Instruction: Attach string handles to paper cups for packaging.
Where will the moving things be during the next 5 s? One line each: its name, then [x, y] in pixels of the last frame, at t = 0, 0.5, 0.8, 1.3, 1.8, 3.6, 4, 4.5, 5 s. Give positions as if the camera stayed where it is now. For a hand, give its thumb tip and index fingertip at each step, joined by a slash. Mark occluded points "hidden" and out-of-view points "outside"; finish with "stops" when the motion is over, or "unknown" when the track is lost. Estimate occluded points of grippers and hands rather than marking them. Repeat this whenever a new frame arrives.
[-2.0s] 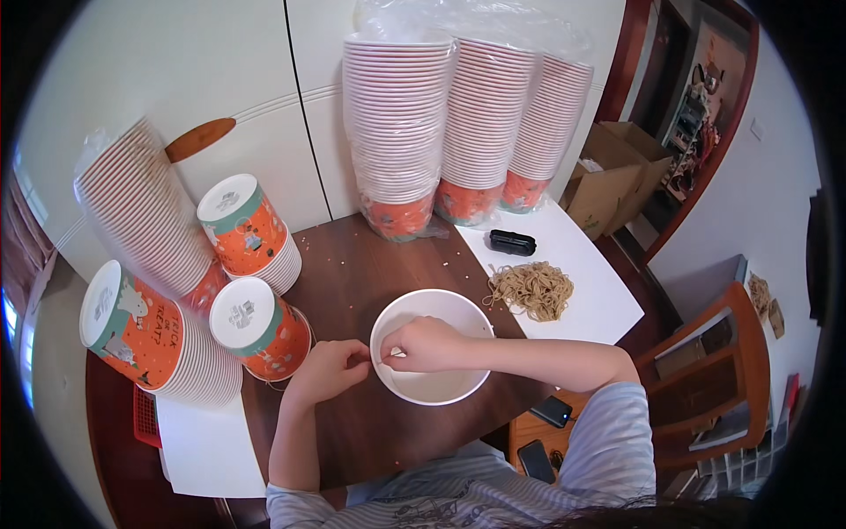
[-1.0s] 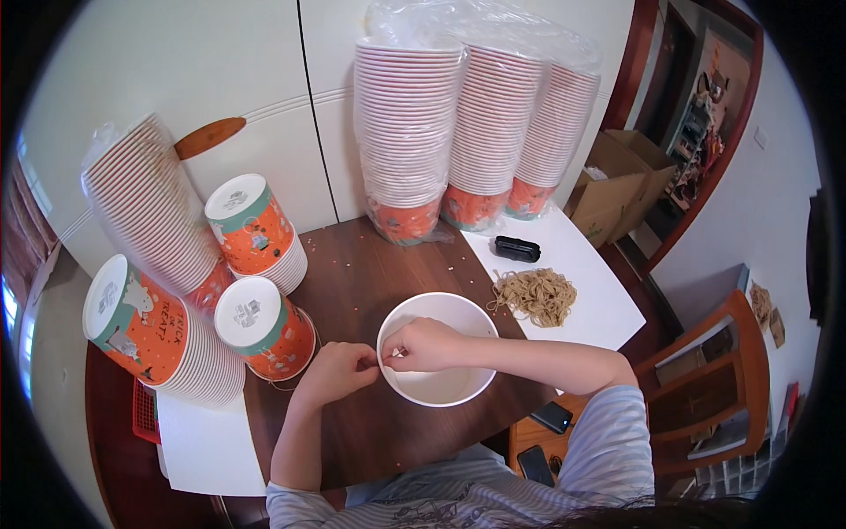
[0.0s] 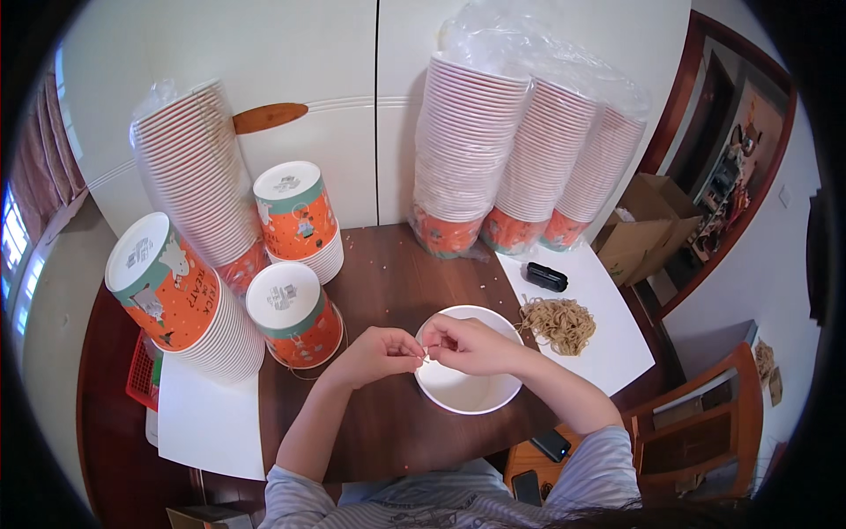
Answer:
left hand: [417, 363]/[420, 356] [414, 356]/[416, 355] [413, 357]/[413, 354] [411, 361]/[408, 353] [405, 349]/[400, 343] [418, 350]/[423, 349] [418, 351]/[424, 353] [416, 349]/[419, 351] [410, 352]/[407, 348]
right hand: [433, 354]/[431, 345] [434, 354]/[425, 348] [431, 359]/[427, 352] [422, 366]/[425, 360] [417, 366]/[419, 358] [434, 345]/[429, 338] [436, 347]/[431, 349] [436, 352]/[441, 346] [432, 384]/[435, 376]

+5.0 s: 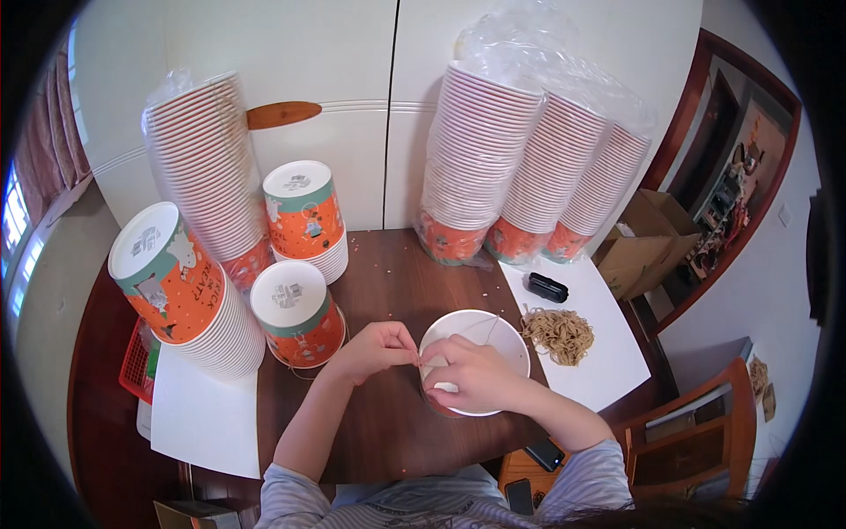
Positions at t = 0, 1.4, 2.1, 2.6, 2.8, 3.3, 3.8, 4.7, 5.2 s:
right hand: [436, 388]/[440, 380] [428, 358]/[435, 343] [429, 354]/[434, 345] [429, 352]/[437, 345] [428, 352]/[436, 346] [429, 362]/[433, 353] [426, 360]/[429, 354] stops

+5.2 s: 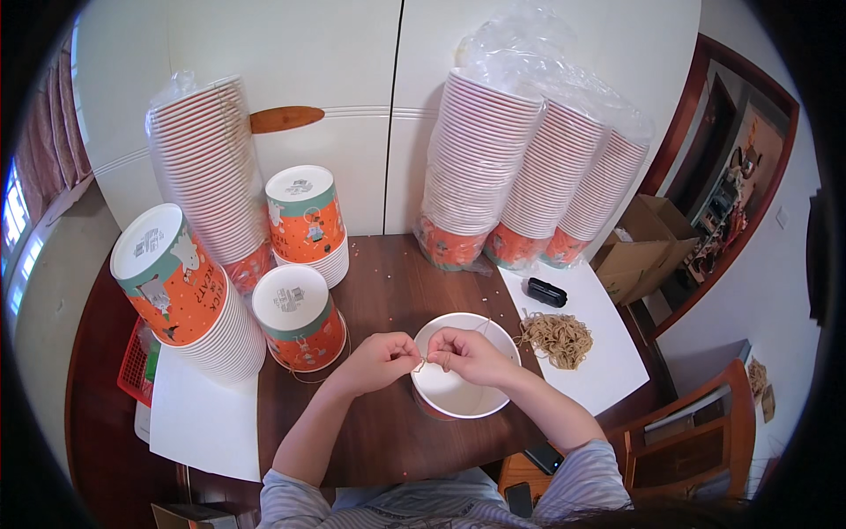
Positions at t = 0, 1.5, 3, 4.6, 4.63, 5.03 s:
orange paper bucket with white inside: [465, 366] [458, 370] [458, 370] [459, 377] [457, 378] [433, 350]
piece of twine: [424, 362] [429, 358] [421, 441] [472, 463] [484, 457] [533, 374]
left hand: [415, 361]/[417, 361] [415, 358]/[415, 356] [416, 458]/[419, 461] [390, 402]/[406, 385] [391, 402]/[406, 386] [462, 405]/[465, 394]
right hand: [428, 357]/[431, 358] [436, 359]/[437, 357] [419, 475]/[421, 474] [523, 501]/[515, 502] [539, 494]/[528, 497] [583, 380]/[569, 392]

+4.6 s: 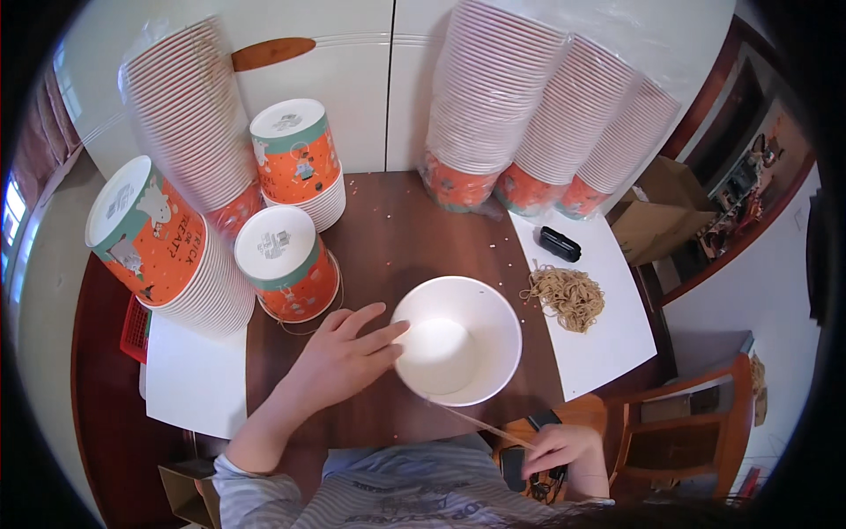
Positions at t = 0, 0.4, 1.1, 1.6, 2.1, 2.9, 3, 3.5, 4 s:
orange paper bucket with white inside: [455, 341] [430, 304] [441, 299] [441, 295] [440, 297] [440, 295] [440, 295] [466, 269] [467, 269]
piece of twine: [481, 425] [543, 342] [538, 254] [534, 266] [530, 263] [426, 274] [432, 268] [452, 253] [455, 257]
left hand: [382, 361]/[399, 344] [461, 368]/[464, 356] [453, 356]/[458, 352] [470, 366]/[477, 333] [453, 351]/[450, 342] [386, 300]/[370, 293] [382, 297]/[365, 292] [401, 282]/[389, 282] [401, 285]/[390, 287]
right hand: [535, 473]/[523, 474] [598, 356]/[582, 368] [568, 236]/[562, 237] [578, 252]/[575, 250] [559, 248]/[545, 249] [404, 296]/[404, 294] [407, 290]/[408, 289] [417, 271]/[418, 266] [416, 275]/[417, 269]

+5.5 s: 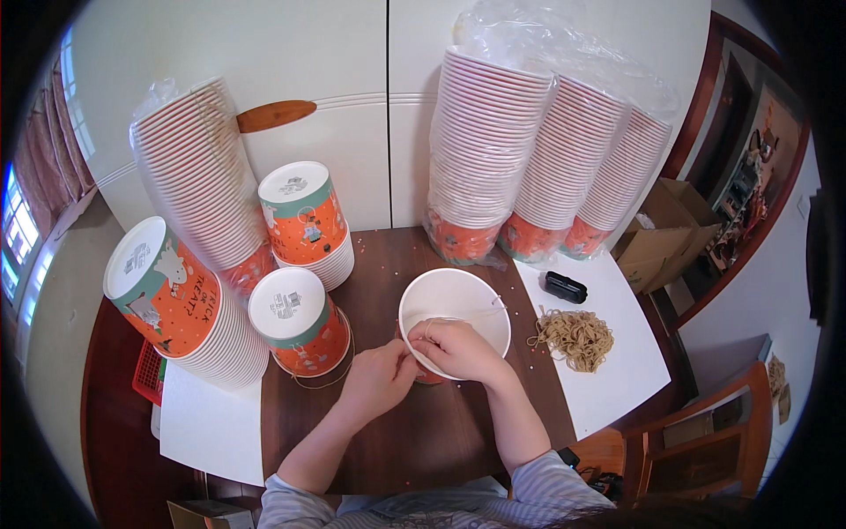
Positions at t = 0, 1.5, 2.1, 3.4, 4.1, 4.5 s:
orange paper bucket with white inside: [453, 325] [437, 333] stops
piece of twine: [456, 317] [420, 354] [419, 333] [420, 331] [393, 357] [393, 355]
left hand: [417, 358]/[407, 359] [387, 357]/[388, 360] [408, 351]/[409, 342] [390, 353]/[383, 348] [387, 348]/[377, 339] [385, 371]/[377, 366]
right hand: [418, 345]/[413, 340] [415, 339]/[410, 336] [424, 339]/[404, 324] [397, 383]/[401, 374] [396, 359]/[401, 336] [400, 353]/[409, 332]

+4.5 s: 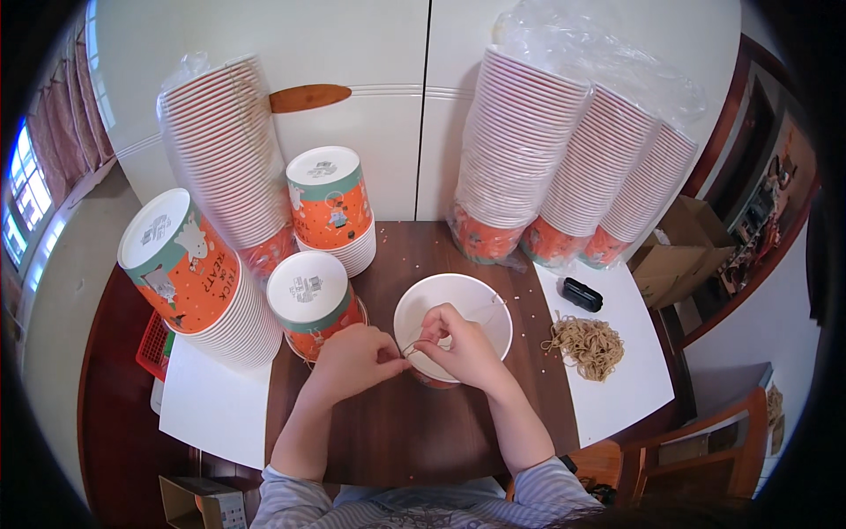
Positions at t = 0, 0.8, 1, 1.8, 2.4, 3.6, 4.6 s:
piece of twine: [410, 348] [413, 347] [413, 344] [414, 340] [412, 344] [422, 338] [432, 340]
left hand: [401, 363]/[393, 357] [404, 353]/[400, 347] [408, 346]/[408, 340] [403, 341]/[404, 337] [406, 341]/[406, 340] [412, 346]/[416, 340] [413, 345]/[422, 347]

